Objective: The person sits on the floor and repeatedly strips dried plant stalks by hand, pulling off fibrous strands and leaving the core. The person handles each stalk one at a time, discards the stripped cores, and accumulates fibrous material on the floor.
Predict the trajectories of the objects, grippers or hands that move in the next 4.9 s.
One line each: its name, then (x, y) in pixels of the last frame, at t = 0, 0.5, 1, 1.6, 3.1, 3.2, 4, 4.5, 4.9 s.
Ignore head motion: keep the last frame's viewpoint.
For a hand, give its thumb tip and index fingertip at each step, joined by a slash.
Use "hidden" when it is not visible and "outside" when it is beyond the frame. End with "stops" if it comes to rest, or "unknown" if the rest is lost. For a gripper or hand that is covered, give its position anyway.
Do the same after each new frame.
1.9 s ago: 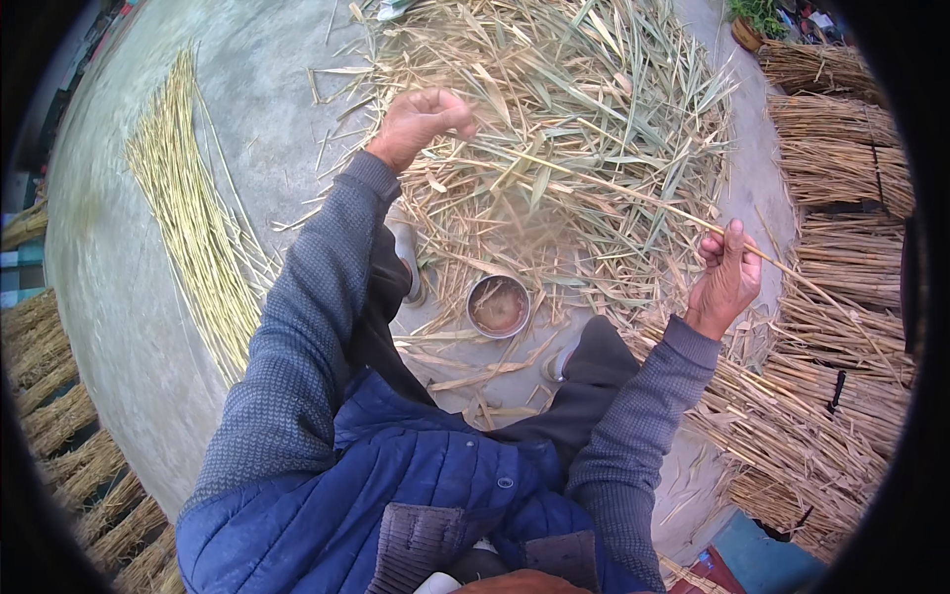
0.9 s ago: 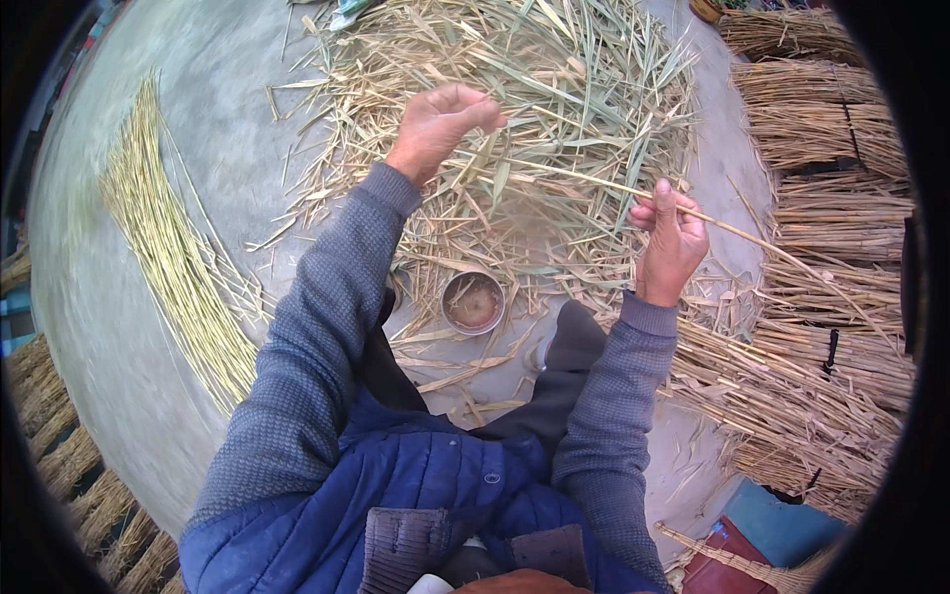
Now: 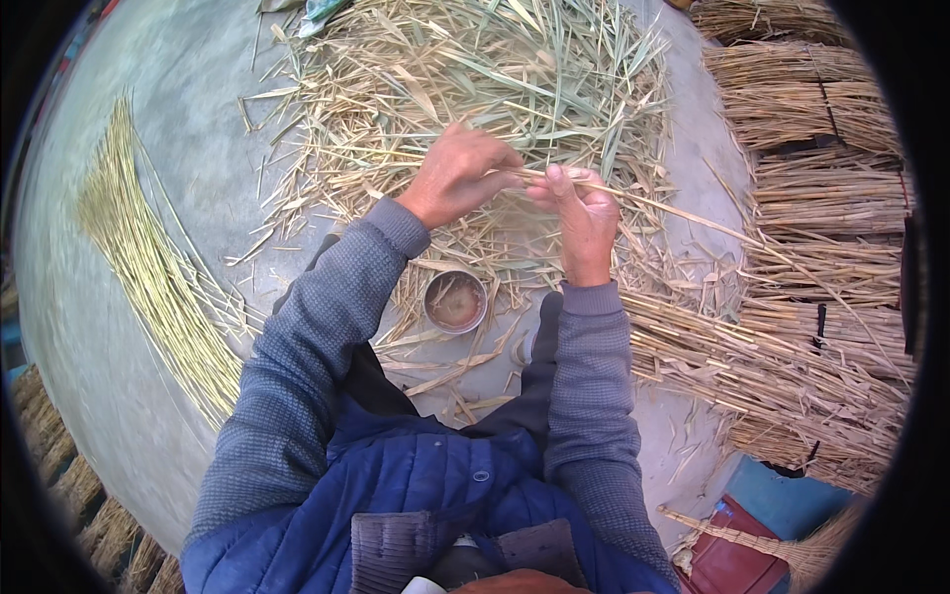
long dried reed stalk: (586, 184) (580, 179) (569, 173) (577, 173) (556, 174) (559, 177) (557, 174) (569, 178) (551, 168)
left hand: (513, 188)/(514, 167) (505, 167)/(500, 162) (464, 166)/(461, 158) (466, 140)/(460, 141) (510, 172)/(505, 167) (507, 157)/(501, 154) (496, 166)/(490, 160) (418, 107)/(408, 98) (498, 168)/(498, 162)
right hand: (556, 168)/(551, 171) (566, 169)/(558, 164) (593, 172)/(586, 166) (612, 176)/(602, 173) (556, 170)/(551, 165) (560, 176)/(553, 170) (606, 183)/(604, 175) (627, 186)/(622, 180) (608, 174)/(608, 170)

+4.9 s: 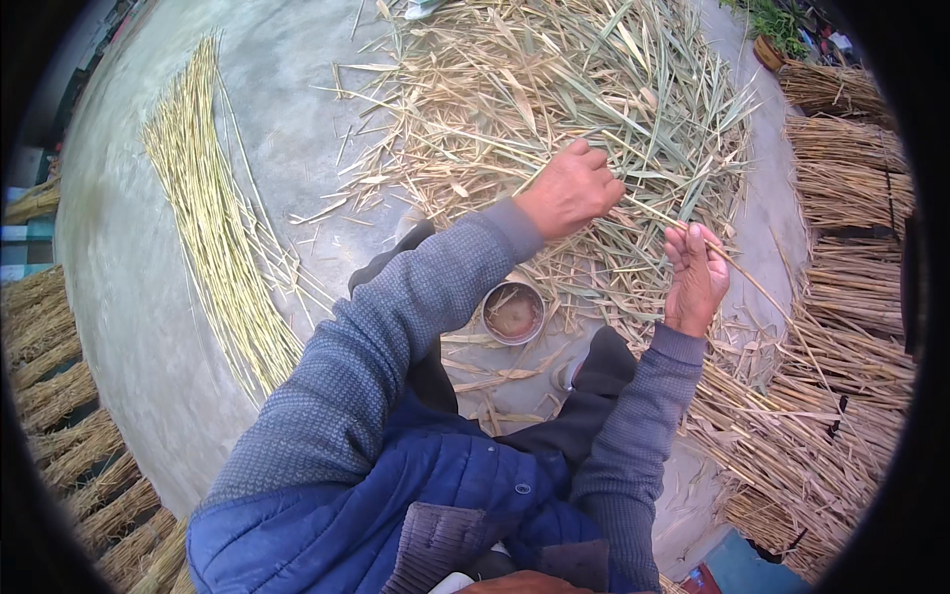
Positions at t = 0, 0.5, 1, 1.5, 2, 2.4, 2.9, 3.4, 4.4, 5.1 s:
long dried reed stalk: (646, 209) (650, 210) (650, 217) (649, 209) (652, 208) (643, 212) (635, 203) (640, 207) (635, 190) (634, 201)
left hand: (597, 196)/(598, 191) (610, 211)/(612, 192) (638, 218)/(636, 211) (575, 155)/(565, 135) (555, 163)/(553, 153) (635, 203)/(628, 192) (593, 195)/(592, 177) (596, 155)/(590, 127) (575, 174)/(566, 166) (602, 192)/(596, 182)
right hand: (696, 228)/(695, 223) (683, 222)/(679, 217) (663, 219)/(660, 214) (689, 223)/(686, 221) (703, 230)/(694, 224) (667, 216)/(660, 211) (681, 216)/(675, 213) (688, 226)/(683, 220) (724, 232)/(708, 237) (706, 230)/(687, 234)

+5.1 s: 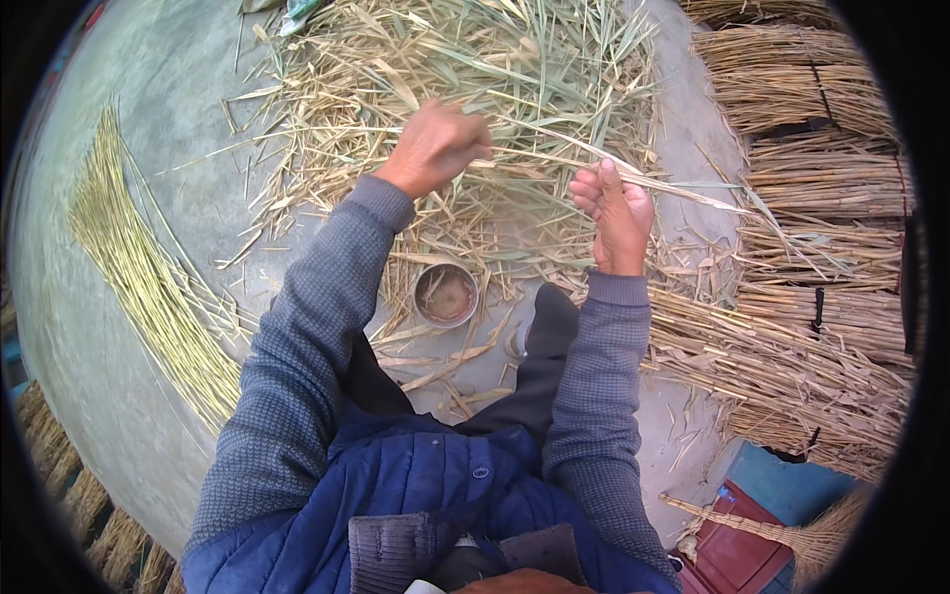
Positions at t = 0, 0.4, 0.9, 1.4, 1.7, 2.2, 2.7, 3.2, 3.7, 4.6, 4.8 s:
long dried reed stalk: (520, 151) (510, 137) (506, 134) (520, 156) (517, 133) (523, 155) (530, 170) (508, 160) (521, 158) (509, 157) (504, 157)
left hand: (484, 152)/(474, 144) (479, 133)/(469, 127) (471, 131)/(461, 126) (517, 169)/(509, 158) (505, 142)/(498, 137) (513, 156)/(505, 149) (523, 173)/(512, 170) (448, 88)/(443, 89) (496, 163)/(490, 154) (485, 160)/(475, 153) (471, 159)/(461, 152)
right hand: (607, 160)/(589, 170) (561, 194)/(558, 204) (590, 178)/(587, 170) (577, 159)/(564, 166) (554, 180)/(551, 189) (565, 162)/(556, 155) (569, 168)/(558, 166) (584, 171)/(574, 168) (601, 171)/(591, 166) (659, 176)/(651, 188) (673, 181)/(665, 190)

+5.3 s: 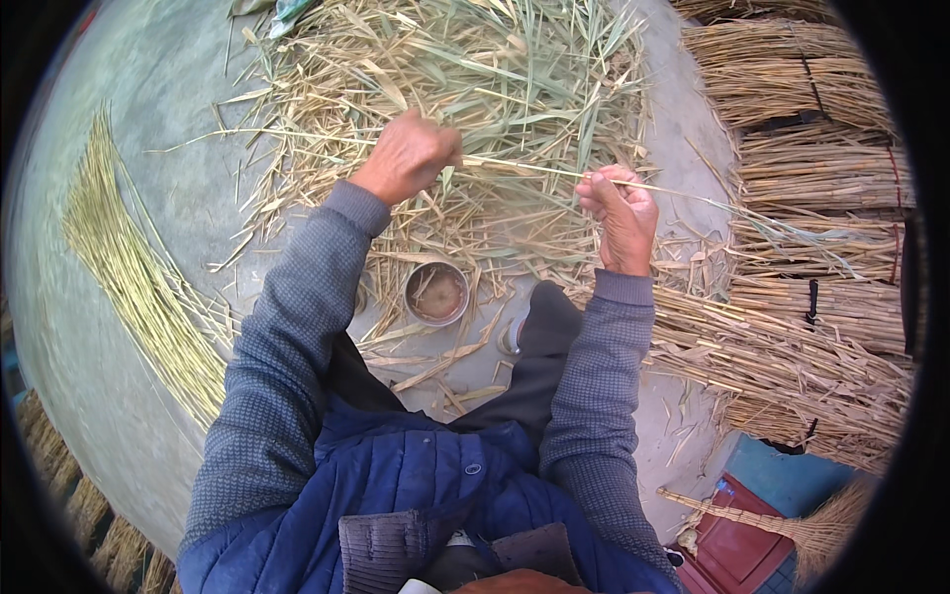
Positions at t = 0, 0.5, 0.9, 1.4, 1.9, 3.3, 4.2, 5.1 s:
long dried reed stalk: (482, 159) (471, 167) (465, 164) (466, 162) (330, 156) (201, 310) hidden hidden
left hand: (456, 161)/(444, 154) (440, 164)/(434, 162) (433, 162)/(425, 161) (435, 162)/(428, 161) (407, 184)/(401, 177) (241, 327)/(238, 322) (248, 336)/(242, 326) (254, 263)/(248, 254)
right hand: (598, 174)/(601, 171) (583, 184)/(582, 179) (588, 183)/(583, 175) (585, 178)/(589, 175) (599, 183)/(612, 162) (629, 314)/(632, 309) (712, 359)/(712, 370) (724, 258)/(720, 252)

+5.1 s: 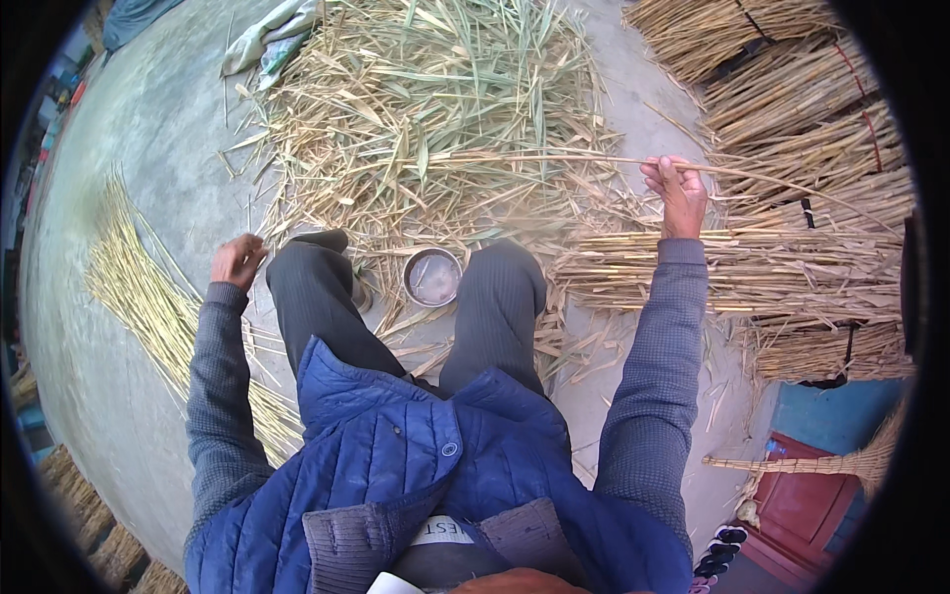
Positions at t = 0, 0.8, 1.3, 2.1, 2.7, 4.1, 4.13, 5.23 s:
long dried reed stalk: (668, 163) (494, 116) (507, 120) (491, 118) (483, 122) (475, 117) (473, 116) (466, 121)
left hand: (265, 252)/(259, 247) (374, 152)/(375, 150) (319, 106)/(318, 109) (375, 153)/(372, 140) (395, 142)/(392, 125) (348, 127)/(348, 130) (341, 122)/(342, 126) (407, 135)/(405, 129)
right hand: (664, 159)/(663, 158) (483, 110)/(484, 109) (501, 115)/(501, 115) (466, 113)/(466, 114) (461, 117)/(463, 120) (475, 102)/(476, 113) (472, 103)/(474, 114) (434, 113)/(437, 121)

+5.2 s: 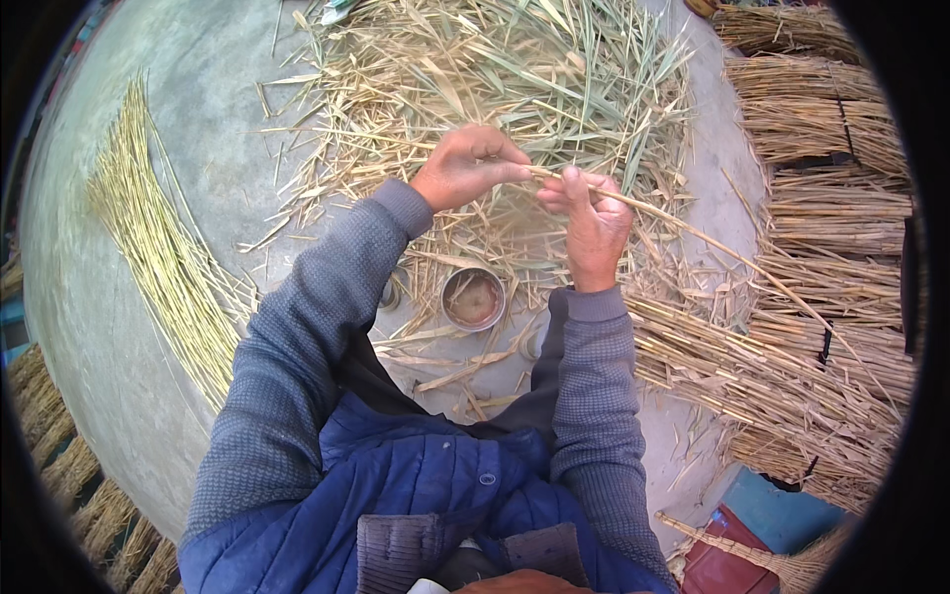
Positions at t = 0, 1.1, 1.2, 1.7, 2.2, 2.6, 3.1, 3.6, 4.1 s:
left hand: (522, 174)/(521, 164) (454, 147)/(447, 140) (464, 160)/(460, 156) (451, 149)/(450, 148) (507, 183)/(505, 166) (498, 180)/(496, 163) (487, 117)/(485, 116) (491, 170)/(487, 157) (451, 130)/(443, 115)
right hand: (571, 169)/(565, 174) (589, 188)/(585, 184) (590, 188)/(586, 183) (585, 195)/(585, 190) (565, 181)/(560, 179) (598, 184)/(591, 181) (585, 185)/(579, 182) (597, 185)/(592, 182) (611, 196)/(606, 192)

